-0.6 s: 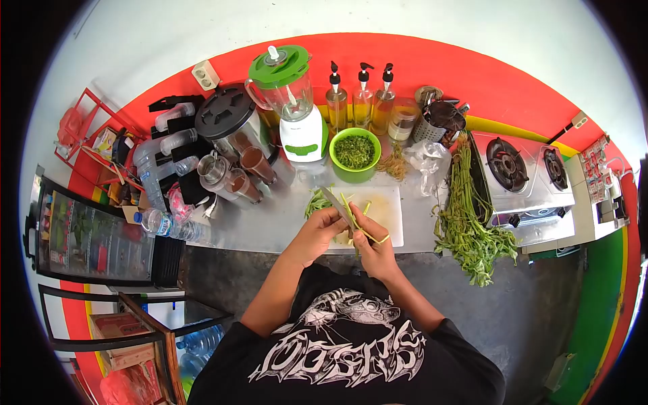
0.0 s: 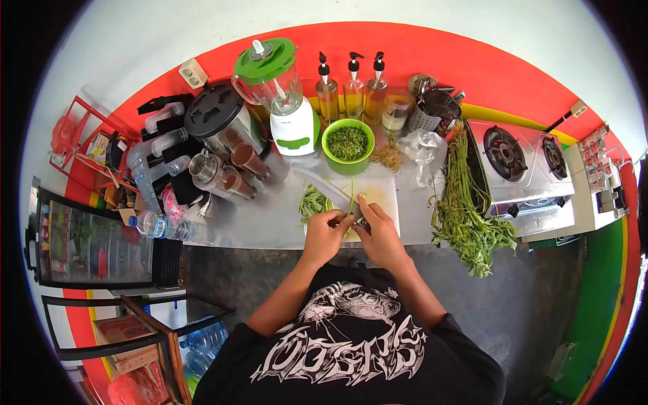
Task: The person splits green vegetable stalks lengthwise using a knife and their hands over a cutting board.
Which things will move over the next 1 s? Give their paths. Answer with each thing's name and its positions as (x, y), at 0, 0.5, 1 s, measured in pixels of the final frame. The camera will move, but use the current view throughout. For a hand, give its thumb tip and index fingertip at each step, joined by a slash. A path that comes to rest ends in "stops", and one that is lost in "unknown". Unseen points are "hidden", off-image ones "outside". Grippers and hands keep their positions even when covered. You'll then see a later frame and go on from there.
kitchen knife: (338, 201) (369, 174) (403, 192)
left hand: (352, 218)/(351, 220) (331, 220)/(326, 218) (352, 227)/(348, 220)
right hand: (359, 227)/(361, 197) (376, 204)/(381, 186) (405, 218)/(410, 208)

